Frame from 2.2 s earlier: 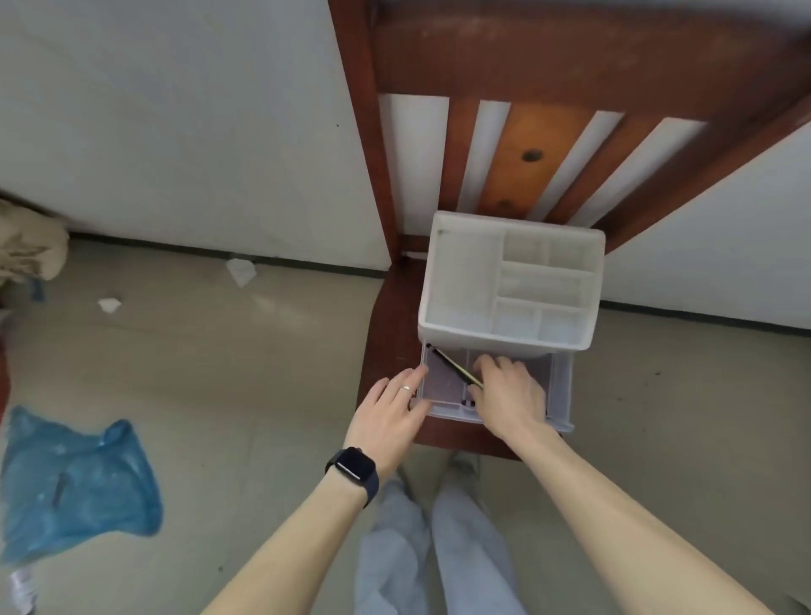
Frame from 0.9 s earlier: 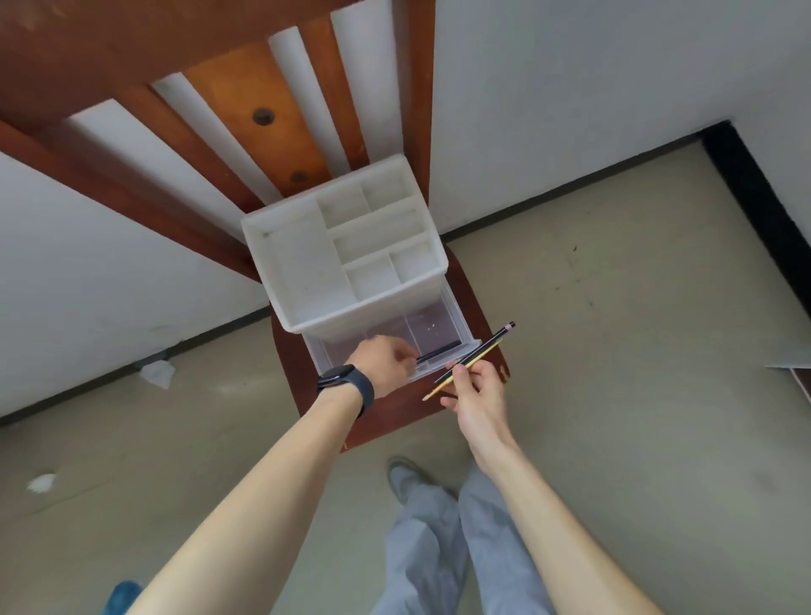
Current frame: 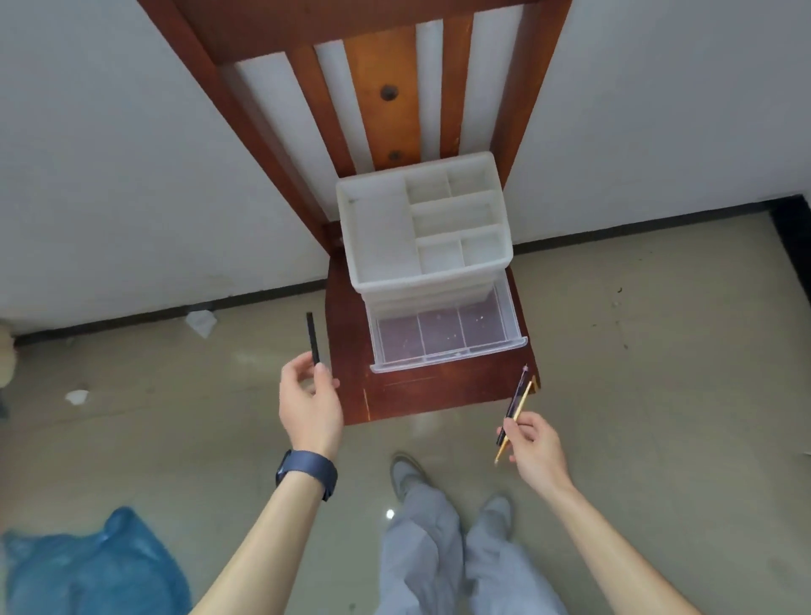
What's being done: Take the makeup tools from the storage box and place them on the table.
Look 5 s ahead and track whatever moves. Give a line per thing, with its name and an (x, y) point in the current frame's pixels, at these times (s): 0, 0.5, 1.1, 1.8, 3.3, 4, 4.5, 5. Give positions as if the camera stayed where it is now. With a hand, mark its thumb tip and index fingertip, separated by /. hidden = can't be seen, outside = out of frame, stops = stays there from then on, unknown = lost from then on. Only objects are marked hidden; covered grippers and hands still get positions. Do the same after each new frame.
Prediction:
clear plastic drawer: (446, 330) (446, 330) (446, 330) (446, 330) (440, 296) (430, 306) stops
slim black makeup pencil: (314, 349) (398, 390) (406, 382) (408, 392) (408, 392) (408, 392) (408, 392) (400, 389)
black eyeliner pen with pink band: (513, 404) (485, 364) stops
thin yellow makeup brush: (513, 422) (480, 396) (477, 389) (482, 395) hidden (443, 352) (443, 352) (442, 339)
left hand: (317, 366)/(316, 354) (400, 401)/(395, 397) (414, 392)/(401, 385) (349, 394)/(339, 373) (365, 324)/(369, 266) (362, 345)/(373, 285) (399, 414)/(384, 393) (401, 391)/(392, 386)
right hand: (507, 423)/(505, 429) (483, 382)/(485, 382) (480, 387)/(488, 374) (474, 409)/(479, 399) (428, 297)/(431, 284) (448, 327)/(447, 309) (479, 376)/(493, 363) (477, 377)/(487, 373)

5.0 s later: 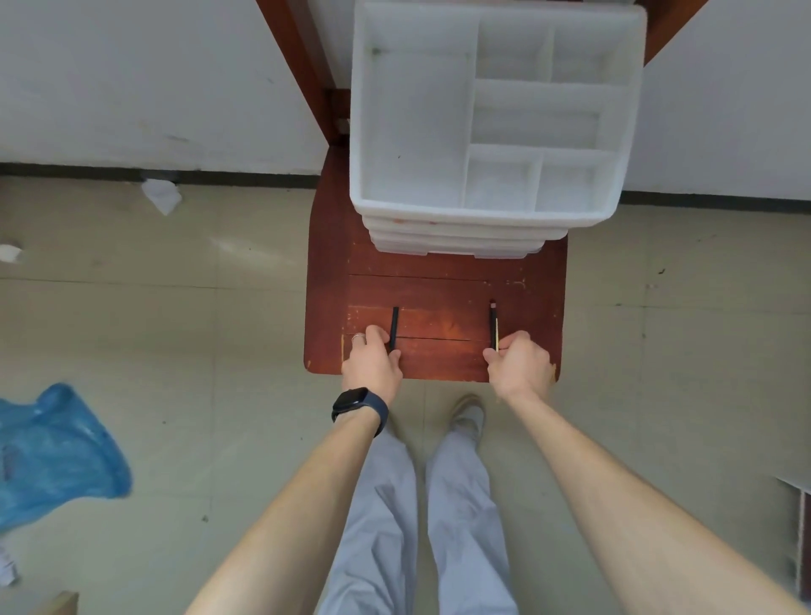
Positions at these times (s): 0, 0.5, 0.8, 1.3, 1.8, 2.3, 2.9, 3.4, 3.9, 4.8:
slim black makeup pencil: (393, 342) (394, 342) (395, 361) (785, 511) hidden hidden hidden hidden hidden hidden
black eyeliner pen with pink band: (493, 332) (487, 332) (494, 367) outside hidden hidden hidden hidden hidden outside
thin yellow makeup brush: (498, 341) (510, 356) (589, 476) hidden hidden hidden hidden hidden hidden hidden
left hand: (394, 348)/(384, 339) (392, 349)/(386, 339) (396, 361)/(391, 345) outside unknown
right hand: (490, 350)/(503, 348) (496, 350)/(503, 343) (500, 383)/(495, 376) outside unknown

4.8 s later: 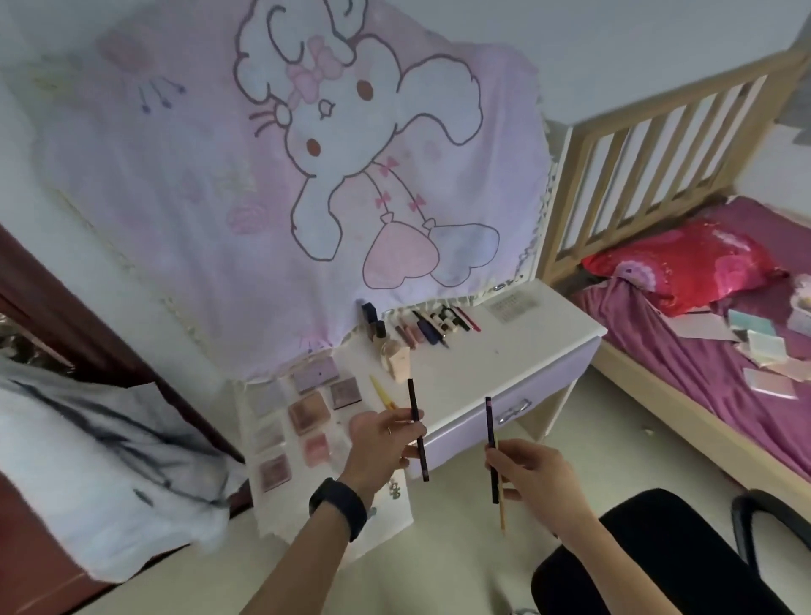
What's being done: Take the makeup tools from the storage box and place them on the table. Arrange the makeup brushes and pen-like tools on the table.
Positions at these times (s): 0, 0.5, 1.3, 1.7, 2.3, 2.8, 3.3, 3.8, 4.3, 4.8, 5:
slim black makeup pencil: (418, 430) (446, 355) (481, 321) (480, 317) (470, 316) stops
black eyeliner pen with pink band: (492, 450) (494, 364) (497, 318) (488, 319) (476, 319) (468, 314) stops
thin yellow makeup brush: (501, 488) (499, 378) (514, 320) (502, 319) hidden hidden hidden hidden hidden (488, 324) (488, 324)
left hand: (423, 426)/(424, 420) (447, 348)/(449, 347) (484, 315)/(476, 318) (470, 311)/(467, 311) (476, 335)/(454, 315) (461, 343)/(449, 326) (456, 341)/(447, 324) (462, 336)/(452, 319) (506, 347)/(497, 325) (518, 322)/(506, 307) (533, 332)/(517, 322)
right hand: (489, 453)/(485, 455) (491, 364)/(486, 364) (498, 313)/(495, 315) (488, 311)/(483, 316) (484, 321)/(478, 313) (478, 330)/(471, 320) (482, 340)/(472, 324) (490, 347)/(475, 328) (527, 338)/(516, 328) (540, 326)/(540, 315) (539, 322)/(549, 299)

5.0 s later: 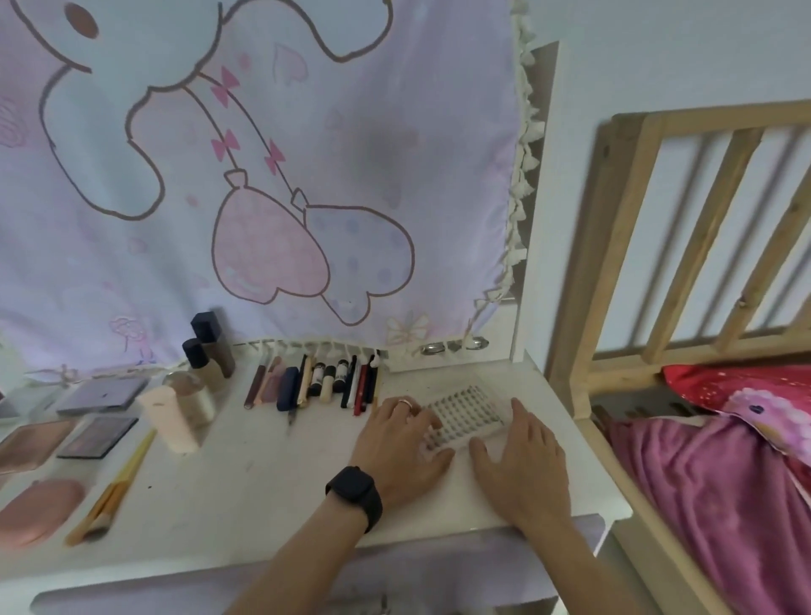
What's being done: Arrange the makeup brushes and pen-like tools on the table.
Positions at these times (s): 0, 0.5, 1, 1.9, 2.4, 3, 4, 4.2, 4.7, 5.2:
left hand: (451, 450)/(437, 421) (460, 424)/(452, 397) (459, 436)/(461, 408) (436, 342)/(438, 345) (425, 349)/(422, 341) (418, 363)/(417, 360) (345, 431)/(355, 415) (301, 467)/(308, 440) (300, 476)/(304, 440) (300, 476)/(303, 441)
right hand: (475, 435)/(517, 398) (464, 412)/(503, 377) (462, 427)/(463, 404) (477, 440)/(493, 403) (508, 440)/(530, 401) (509, 430)/(518, 404) (478, 462)/(478, 446) (411, 474)/(409, 454) (363, 404)/(379, 410) (388, 410)/(379, 412)

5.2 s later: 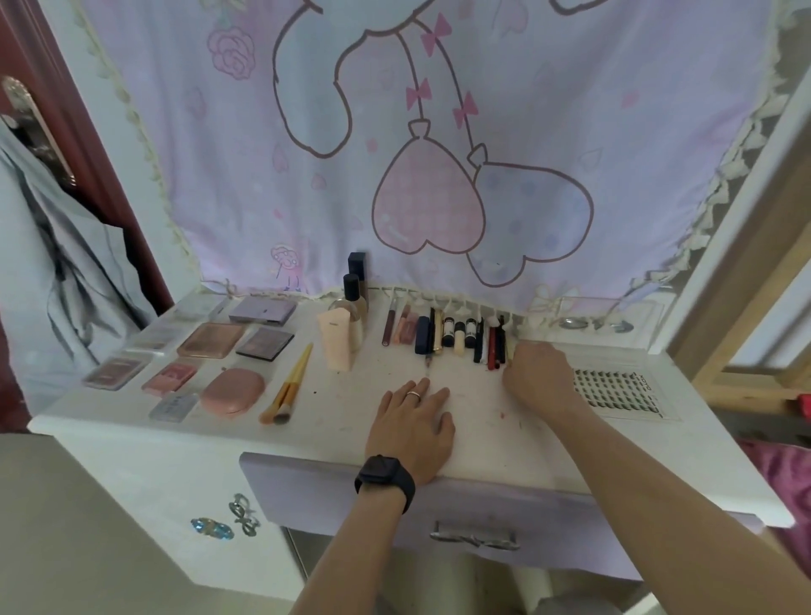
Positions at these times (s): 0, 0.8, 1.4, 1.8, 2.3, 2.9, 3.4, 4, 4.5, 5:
black eyeliner pen with pink band: (503, 342) (503, 342) (503, 342) (503, 342) (503, 342) (509, 354) (510, 361) (508, 396) (500, 433) (452, 434)
thin yellow makeup brush: (509, 359) (494, 382) (306, 408) (304, 402) (303, 396) (301, 389) stops
left hand: (445, 412)/(444, 382) (455, 400)/(450, 389) (313, 390)/(311, 394) (307, 382)/(295, 382) (318, 378)/(309, 372) (440, 417)/(430, 381) (441, 417)/(430, 380) (442, 415)/(428, 372) (459, 425)/(484, 422) (409, 445)/(429, 432)
right hand: (523, 371)/(519, 371) (515, 412)/(515, 424) (407, 421)/(415, 401) (410, 425)/(420, 403) (454, 383)/(455, 370) (509, 382)/(512, 385) (494, 375)/(512, 371) (528, 411)/(521, 410) (526, 433)/(536, 479) (570, 452)/(582, 494)

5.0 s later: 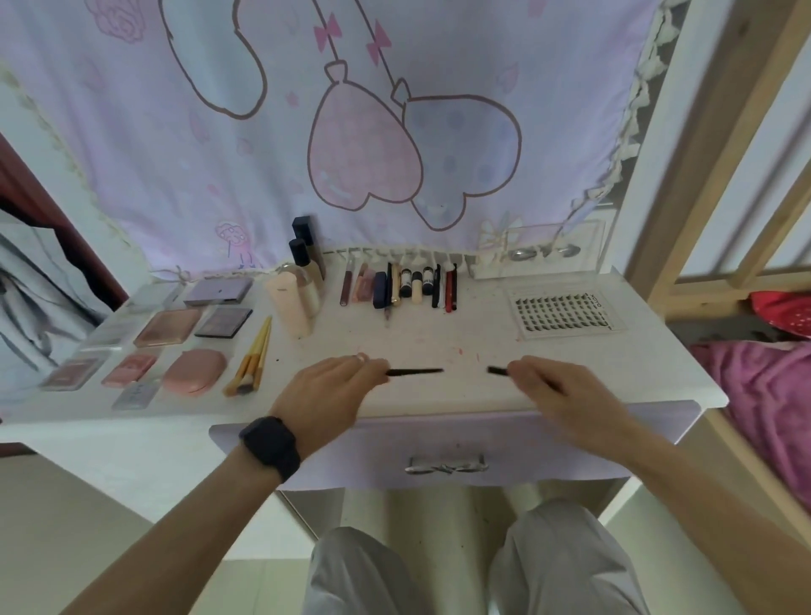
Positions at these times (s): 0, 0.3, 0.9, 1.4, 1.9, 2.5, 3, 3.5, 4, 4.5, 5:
slim black makeup pencil: (454, 289) (454, 289) (454, 289) (454, 289) (454, 289) (454, 289) (454, 289) (454, 289) (454, 289) (459, 289) (456, 336)
black eyeliner pen with pink band: (403, 372) (377, 320) (468, 327) (503, 303) (512, 298) stops
small black pen cap: (499, 372) (492, 356) (561, 316) (576, 313) (573, 319) (561, 330) (502, 317) (507, 315) (499, 314) stops
left hand: (368, 391)/(384, 374) (377, 331)/(388, 330) (472, 323)/(467, 326) (510, 297)/(501, 306) (504, 298)/(496, 297) (547, 311)/(548, 308) (499, 299)/(496, 300) (504, 297)/(500, 294) (455, 297)/(448, 290) (467, 305)/(455, 308) (459, 338)/(456, 345)
right hand: (511, 368)/(525, 404) (500, 360)/(494, 386) (559, 332)/(559, 332) (571, 331)/(573, 331) (569, 333)/(570, 335) (552, 338)/(551, 329) (545, 358)/(546, 354) stops

